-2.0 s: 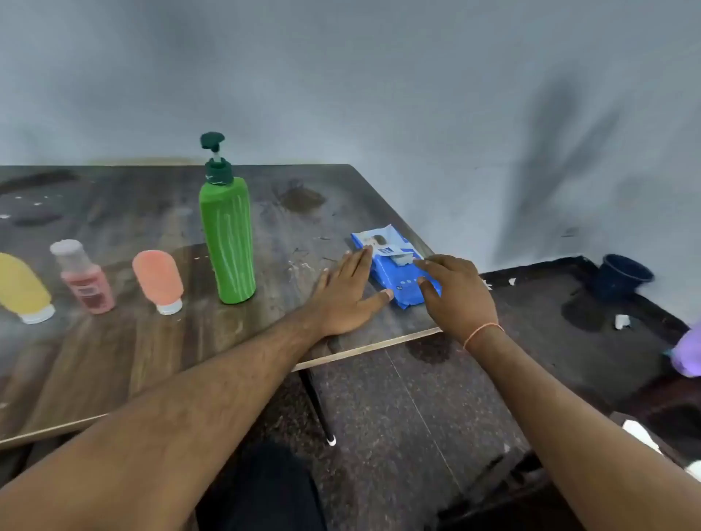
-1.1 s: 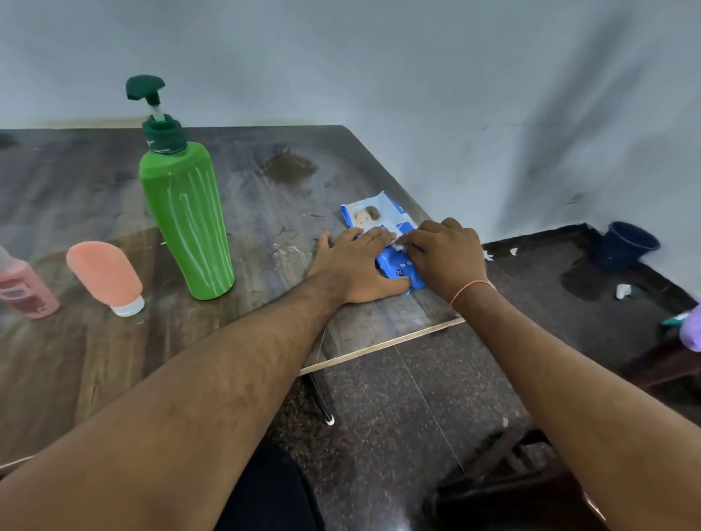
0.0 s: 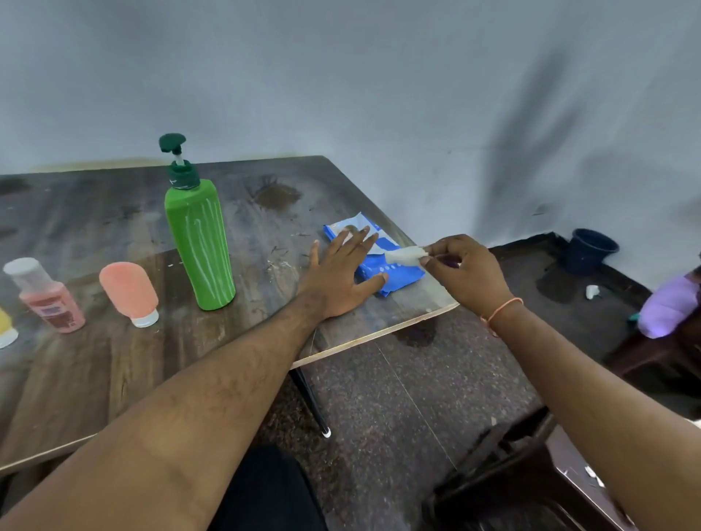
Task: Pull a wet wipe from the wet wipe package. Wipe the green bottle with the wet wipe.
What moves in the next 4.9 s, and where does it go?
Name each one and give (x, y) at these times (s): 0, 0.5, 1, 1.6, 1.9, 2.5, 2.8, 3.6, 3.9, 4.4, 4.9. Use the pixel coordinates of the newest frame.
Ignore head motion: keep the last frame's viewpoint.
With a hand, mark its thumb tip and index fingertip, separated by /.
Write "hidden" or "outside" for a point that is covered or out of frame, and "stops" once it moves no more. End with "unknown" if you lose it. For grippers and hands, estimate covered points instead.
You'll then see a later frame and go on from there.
white wet wipe: (405, 256) (356, 293) (212, 348) (152, 334) (156, 338) (147, 347) (127, 341) (170, 334) (230, 304) (271, 293) (272, 293)
left hand: (383, 274)/(375, 232) (336, 306)/(330, 270) (202, 380)/(195, 324) (147, 345)/(161, 324) (126, 337)/(147, 320) (146, 334)/(153, 325) (123, 330)/(131, 320) (154, 350)/(150, 336) (144, 338)/(148, 320) (187, 277)/(164, 241) (172, 237)/(209, 241)
right hand: (423, 260)/(427, 260) (373, 286)/(372, 280) (225, 323)/(222, 324) (148, 349)/(152, 315) (158, 352)/(157, 315) (157, 354)/(153, 317) (142, 362)/(150, 353) (167, 329)/(168, 324) (225, 299)/(225, 296) (268, 285)/(265, 283) (266, 285)/(265, 282)

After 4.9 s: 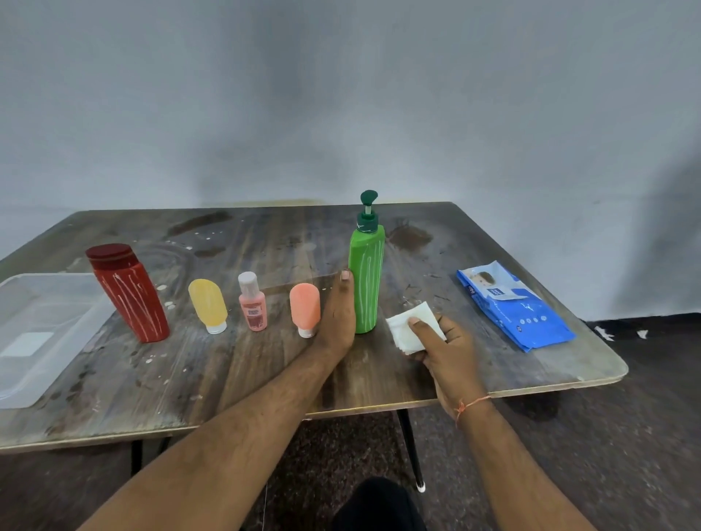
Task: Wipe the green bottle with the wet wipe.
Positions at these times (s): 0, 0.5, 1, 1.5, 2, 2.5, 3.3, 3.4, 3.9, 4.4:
white wet wipe: (415, 328) (413, 326) (402, 332) (318, 349) (280, 339) (247, 364) (241, 370) (259, 351) (243, 363) (238, 375)
green pump bottle: (366, 274) (364, 280) (321, 317) (230, 318) (217, 304) (216, 304) (214, 302) (216, 302) (223, 302) (226, 302)
left hand: (346, 268)/(368, 274) (353, 268)/(372, 277) (299, 310)/(339, 309) (188, 303)/(264, 303) (169, 295)/(247, 282) (167, 298)/(246, 285) (170, 297)/(252, 291) (171, 297)/(251, 289) (184, 293)/(253, 282) (186, 292)/(257, 283)
right hand: (412, 320)/(410, 317) (411, 320)/(410, 317) (397, 324)/(401, 318) (315, 346)/(312, 333) (273, 336)/(275, 331) (250, 370)/(244, 356) (247, 369)/(237, 360) (263, 353)/(253, 341) (248, 365)/(237, 351) (240, 379)/(232, 368)

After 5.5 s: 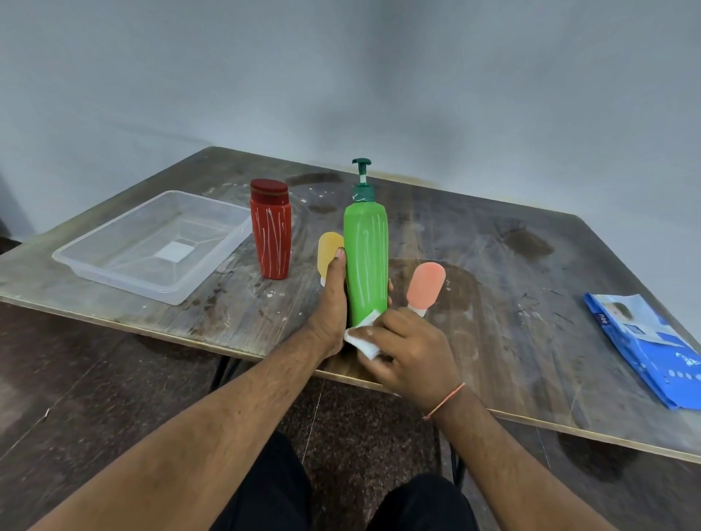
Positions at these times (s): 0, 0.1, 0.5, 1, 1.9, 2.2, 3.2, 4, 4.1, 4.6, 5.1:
white wet wipe: (363, 335) (366, 324) (365, 337) (387, 316) (384, 307) (386, 308) (368, 319) (365, 318) (368, 309) (365, 299) (368, 289)
left hand: (344, 249)/(391, 276) (348, 251)/(392, 280) (337, 245)/(391, 266) (325, 250)/(384, 259) (328, 250)/(384, 259) (331, 250)/(384, 259) (342, 245)/(386, 260) (339, 247)/(391, 270) (343, 249)/(390, 275) (344, 253)/(389, 278) (345, 252)/(389, 272)
right hand: (360, 334)/(356, 325) (368, 323)/(361, 313) (367, 342)/(357, 332) (391, 323)/(385, 316) (393, 312)/(384, 297) (394, 309)/(385, 297) (377, 323)/(366, 315) (370, 325)/(361, 315) (374, 316)/(365, 306) (372, 306)/(360, 296) (377, 296)/(366, 286)

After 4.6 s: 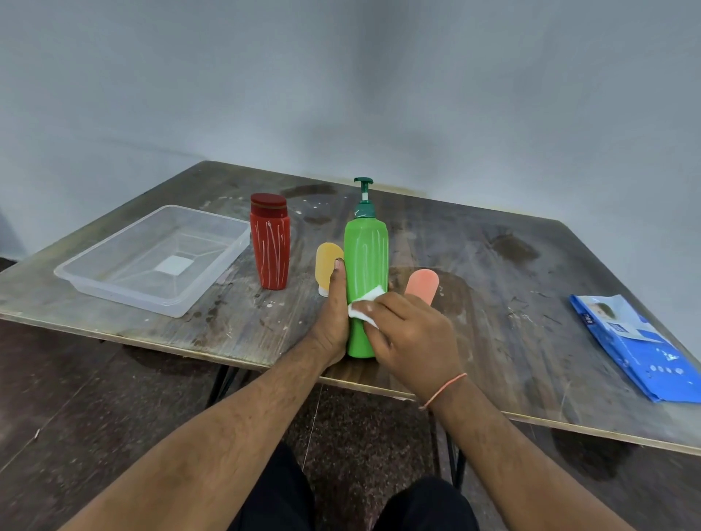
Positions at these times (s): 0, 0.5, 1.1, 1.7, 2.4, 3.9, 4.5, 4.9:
white wet wipe: (364, 305) (367, 296) (362, 293) (374, 298) (387, 284) (391, 294) (401, 277) (391, 278)
left hand: (342, 262)/(385, 285) (343, 262)/(386, 280) (343, 265)/(385, 280) (343, 263)/(387, 277) (342, 266)/(383, 271) (341, 264)/(392, 268) (345, 266)/(390, 266) (345, 263)/(385, 268)
right hand: (371, 312)/(359, 303) (376, 303)/(364, 293) (374, 303)/(359, 292) (385, 310)/(370, 300) (396, 295)/(386, 281) (404, 305)/(389, 293) (411, 287)/(398, 279) (400, 286)/(390, 282)

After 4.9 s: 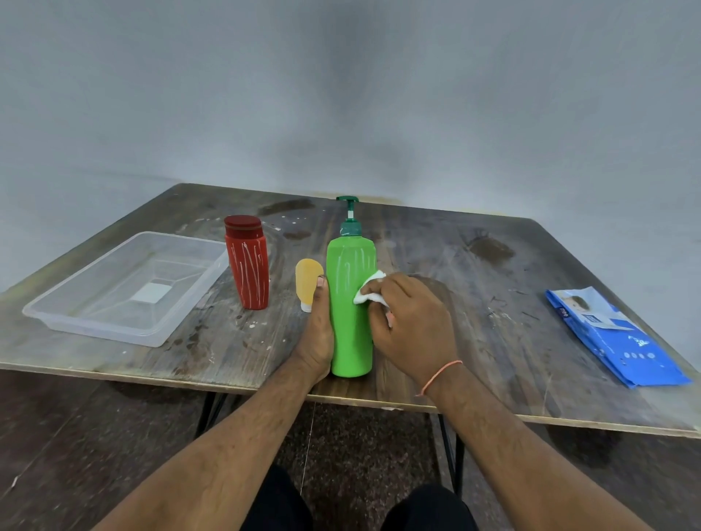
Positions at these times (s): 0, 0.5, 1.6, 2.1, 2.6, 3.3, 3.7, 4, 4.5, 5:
white wet wipe: (369, 290) (339, 282) (332, 279) (346, 273) (337, 255) (340, 243) (343, 246) (362, 264) (374, 251) (382, 256)
left hand: (323, 278)/(364, 280) (325, 284)/(361, 286) (329, 289)/(355, 290) (324, 283)/(364, 288) (322, 282)/(368, 286) (321, 279)/(372, 293) (321, 281)/(371, 293) (324, 281)/(370, 287) (327, 280)/(370, 299) (330, 277)/(375, 299)
right hand: (378, 297)/(368, 294) (348, 293)/(342, 285) (338, 290)/(332, 284) (350, 274)/(348, 272) (348, 268)/(336, 259) (354, 255)/(342, 247) (355, 260)/(342, 252) (368, 272)/(359, 270) (380, 260)/(368, 259) (389, 265)/(376, 264)

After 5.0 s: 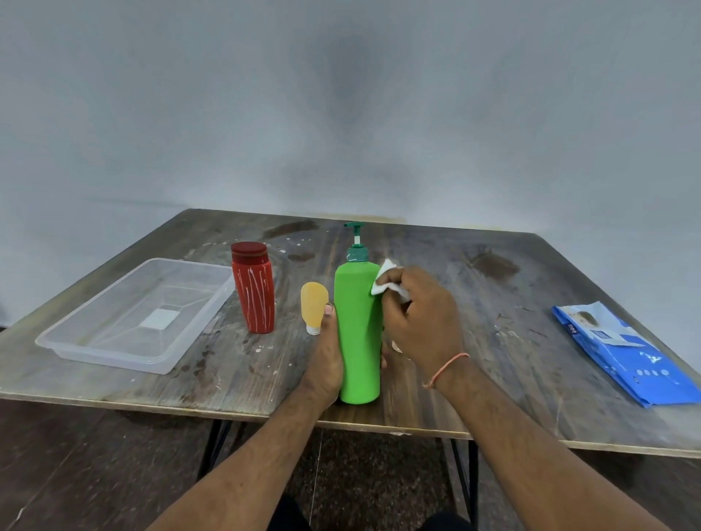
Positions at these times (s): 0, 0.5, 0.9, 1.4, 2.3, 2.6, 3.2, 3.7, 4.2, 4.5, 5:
white wet wipe: (386, 279) (386, 323) (383, 279) (362, 308) (385, 369) (399, 367) (389, 366) (368, 366) (364, 358) (348, 385) (381, 351)
green pump bottle: (358, 325) (358, 324) (358, 325) (361, 326) (355, 321) (356, 319) (333, 317) (320, 321) (321, 317) (322, 316) (337, 322)
left hand: (334, 301)/(379, 321) (327, 301)/(376, 309) (328, 304)/(383, 323) (333, 303)/(375, 311) (347, 306)/(375, 326) (358, 314)/(365, 300) (339, 301)/(353, 299) (279, 304)/(351, 301) (286, 306)/(343, 303) (285, 306)/(345, 304) (298, 302)/(354, 297)
right hand: (392, 287)/(380, 287) (391, 331)/(380, 330) (390, 291)/(382, 274) (372, 316)/(368, 303) (386, 371)/(376, 360) (397, 361)/(392, 352) (388, 365)/(381, 352) (370, 374)/(362, 356) (367, 361)/(361, 354) (349, 391)/(341, 378) (375, 350)/(370, 349)

